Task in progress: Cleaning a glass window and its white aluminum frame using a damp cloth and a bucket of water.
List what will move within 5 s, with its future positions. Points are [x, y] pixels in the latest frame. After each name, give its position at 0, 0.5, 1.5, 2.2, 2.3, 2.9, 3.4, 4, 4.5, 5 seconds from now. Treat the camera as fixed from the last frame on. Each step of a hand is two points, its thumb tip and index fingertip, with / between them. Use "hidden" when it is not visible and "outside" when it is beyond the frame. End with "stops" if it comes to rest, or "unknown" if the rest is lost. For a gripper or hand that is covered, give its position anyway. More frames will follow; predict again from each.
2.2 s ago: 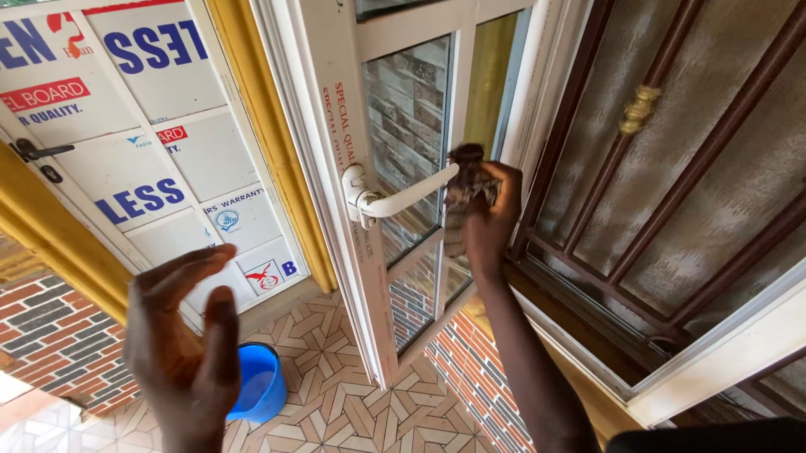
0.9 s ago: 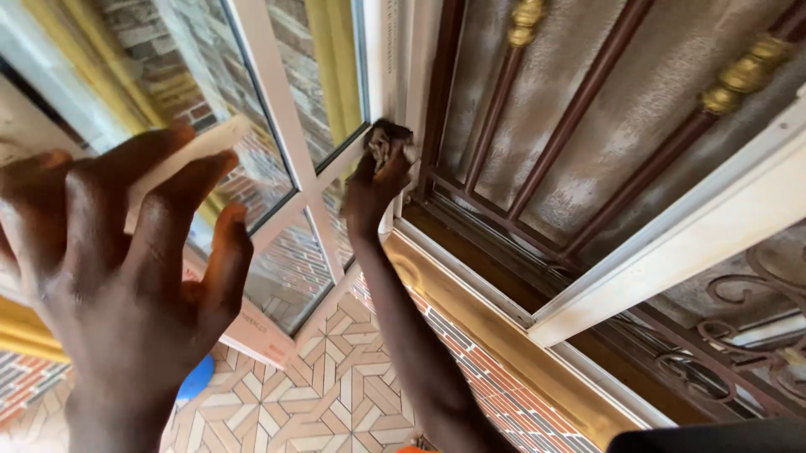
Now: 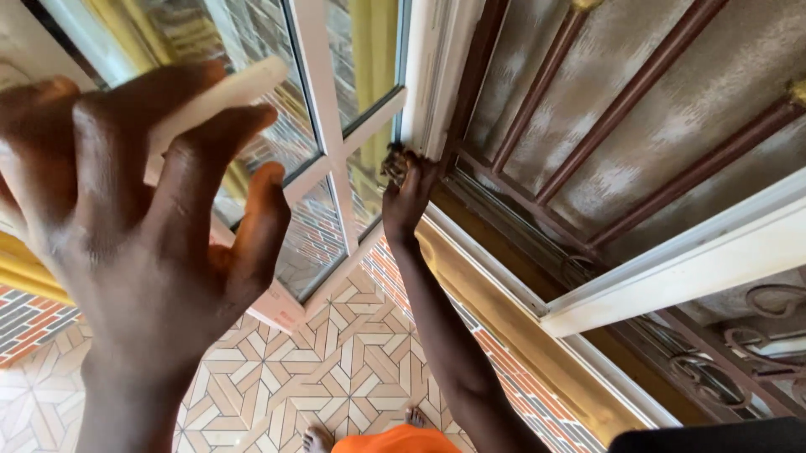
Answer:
dark brown cloth: [398, 165] [389, 255] [390, 236] [380, 267] [370, 270] [357, 282] [347, 291] [335, 301] [329, 299] [338, 295]
white-framed glass window sash: [335, 156] [333, 170] [335, 154] [332, 154] [316, 160] [326, 158] [340, 158] [323, 164] [357, 135] [386, 135]
left hand: [229, 193]/[228, 143] [250, 195]/[237, 152] [264, 198]/[255, 155] [253, 197]/[243, 158] [245, 193]/[235, 153] [249, 190]/[238, 144] [250, 191]/[237, 124] [238, 194]/[227, 131] [290, 313]/[293, 300] [295, 327]/[286, 316]
right hand: [397, 181]/[408, 156] [389, 260]/[382, 236] [393, 235]/[391, 223] [392, 273]/[383, 263] [384, 285]/[365, 259] [363, 295]/[347, 277] [365, 279]/[363, 277] [345, 310]/[333, 291] [338, 307]/[328, 285] [349, 301]/[335, 275]

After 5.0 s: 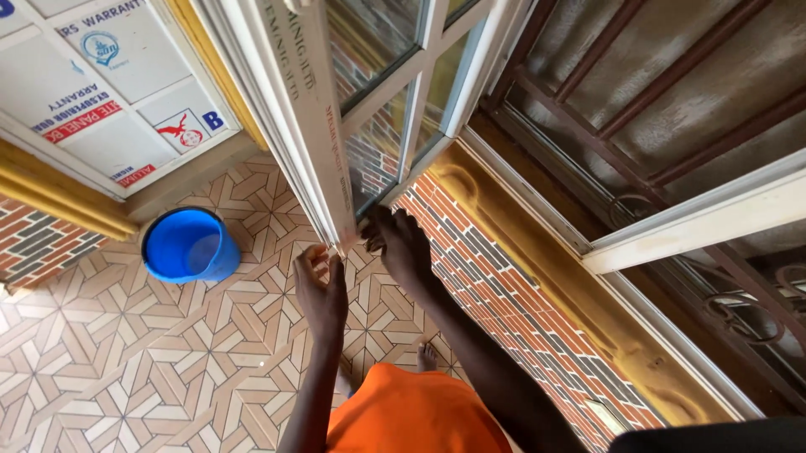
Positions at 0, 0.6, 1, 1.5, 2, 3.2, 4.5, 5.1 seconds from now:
dark brown cloth: [374, 229] [362, 244] [373, 170] [405, 177] [394, 209] [420, 169] [365, 249] [368, 253]
white-framed glass window sash: [423, 59] [403, 58] [407, 66] [405, 70] [402, 75] [398, 74] [416, 69] [414, 67]
right hand: [384, 236]/[371, 209] [364, 249]/[349, 227] [356, 179]/[375, 148] [403, 189]/[412, 163] [397, 224]/[394, 199] [437, 196]/[424, 165] [370, 271]/[352, 252] [375, 260]/[364, 248]

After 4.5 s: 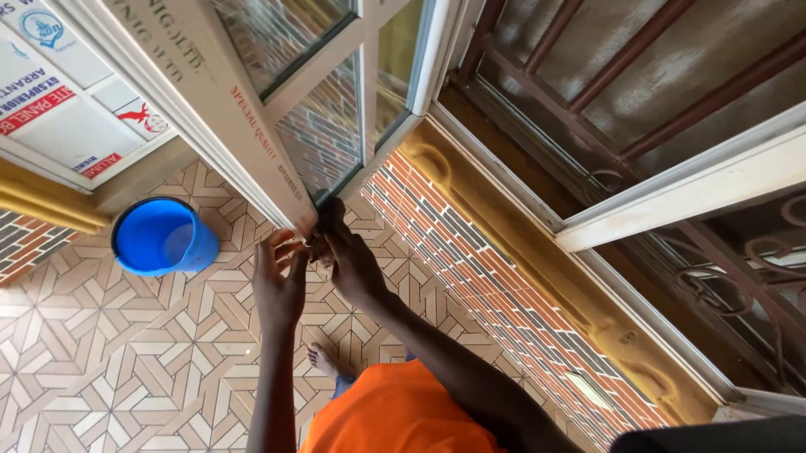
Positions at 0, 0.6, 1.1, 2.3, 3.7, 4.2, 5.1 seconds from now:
dark brown cloth: [326, 230] [331, 234] [381, 151] [311, 249] [414, 52] outside [427, 46]
white-framed glass window sash: [366, 30] [345, 21] outside outside outside outside [355, 13]
left hand: [303, 249]/[288, 233] [301, 248]/[287, 235] [302, 260]/[286, 228] [301, 264]/[288, 231] [283, 244]/[258, 236] unknown
right hand: [332, 253]/[312, 233] [338, 241]/[326, 229] [379, 158]/[383, 139] [305, 270]/[309, 239] [402, 63]/[420, 33] outside [413, 62]/[430, 32]

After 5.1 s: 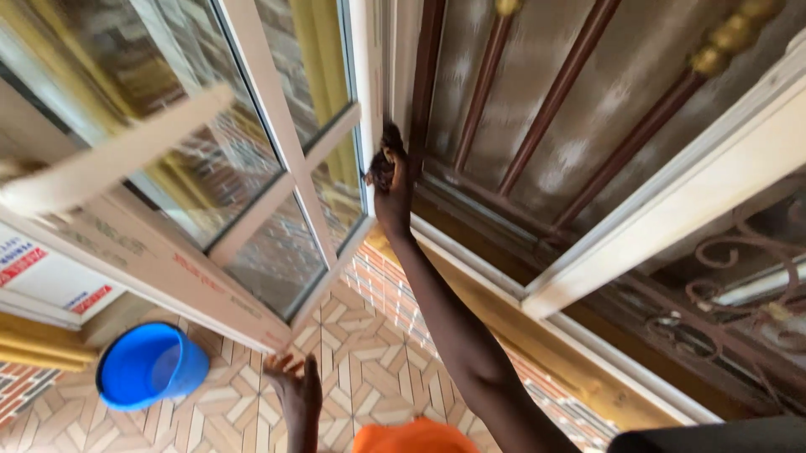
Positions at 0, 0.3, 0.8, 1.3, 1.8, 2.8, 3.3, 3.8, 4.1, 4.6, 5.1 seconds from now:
dark brown cloth: [384, 161] [378, 217] [316, 326] [340, 361] [365, 370] hidden hidden [422, 342] [431, 232] [399, 111] [407, 181]
white-framed glass window sash: [300, 172] [299, 165] [304, 174] [349, 196] stops
left hand: [311, 358]/[277, 354] [302, 356]/[278, 351] [301, 363]/[281, 357] [331, 380]/[319, 362] [338, 368]/[334, 359] unknown
right hand: [375, 175]/[384, 152] [374, 221]/[379, 208] [318, 331]/[321, 307] [342, 361]/[337, 337] [385, 363]/[382, 358] unknown

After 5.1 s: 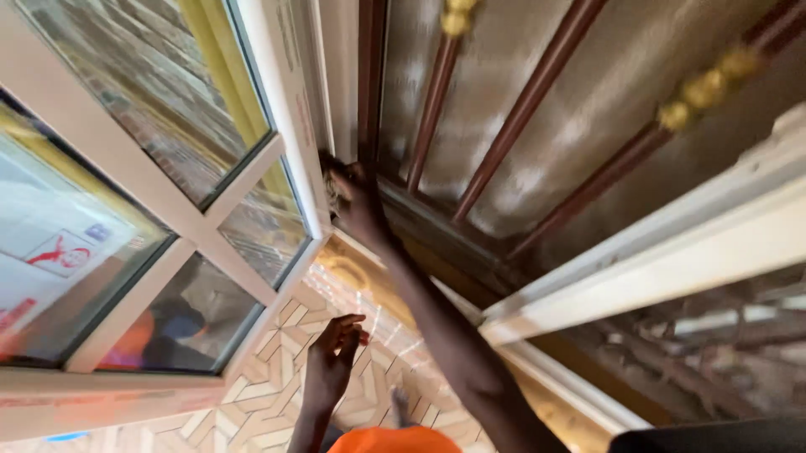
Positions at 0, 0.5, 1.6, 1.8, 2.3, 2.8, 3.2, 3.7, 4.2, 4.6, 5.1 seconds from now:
dark brown cloth: [332, 182] [327, 217] [349, 244] [331, 226] [326, 226] [414, 288] [384, 271] [330, 231] [383, 264] [428, 304] [374, 396]
left hand: [355, 332]/[359, 316] [317, 336]/[326, 321] [317, 337]/[326, 325] [296, 353]/[303, 338] [305, 362]/[314, 348] [342, 348]/[350, 337] [336, 343]/[345, 331] [311, 353]/[320, 341] [311, 378]/[322, 364] [316, 425]/[328, 411] [288, 428]/[297, 413]
right hand: [335, 197]/[327, 167] [327, 230]/[319, 214] [345, 247]/[341, 240] [333, 236]/[323, 211] [336, 233]/[328, 213] [415, 300]/[407, 279] [381, 271]/[377, 267] [333, 236]/[323, 218] [385, 268]/[381, 262] [426, 310]/[424, 298] [385, 401]/[393, 371]

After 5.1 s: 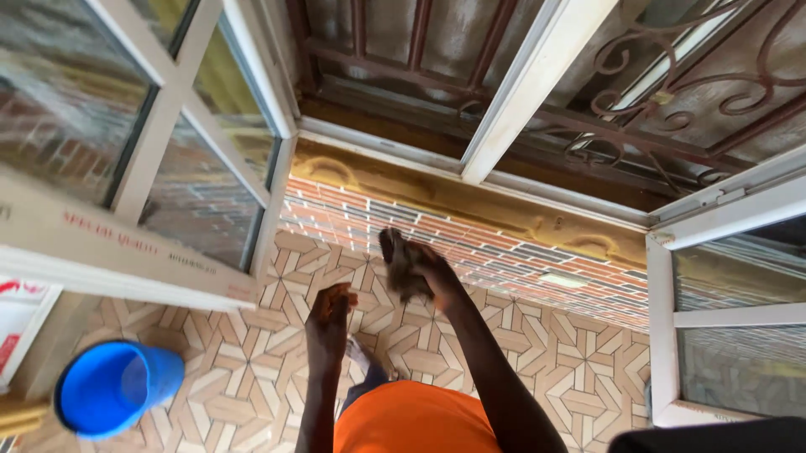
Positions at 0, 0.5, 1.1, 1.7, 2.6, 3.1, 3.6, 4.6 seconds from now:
dark brown cloth: [403, 266] [371, 373] outside outside [197, 352] [200, 362] [182, 388] [165, 401]
left hand: [345, 296]/[347, 286] [345, 353]/[346, 343] outside/[139, 430] outside [160, 411]/[162, 406] [170, 409]/[171, 404] [191, 390]/[183, 378] [157, 385]/[162, 389]
right hand: [414, 264]/[411, 242] [401, 350]/[381, 341] [177, 443]/[179, 426] outside/[131, 445] [211, 355]/[202, 356] [207, 376]/[211, 373] [177, 390]/[185, 387] [154, 386]/[153, 387]

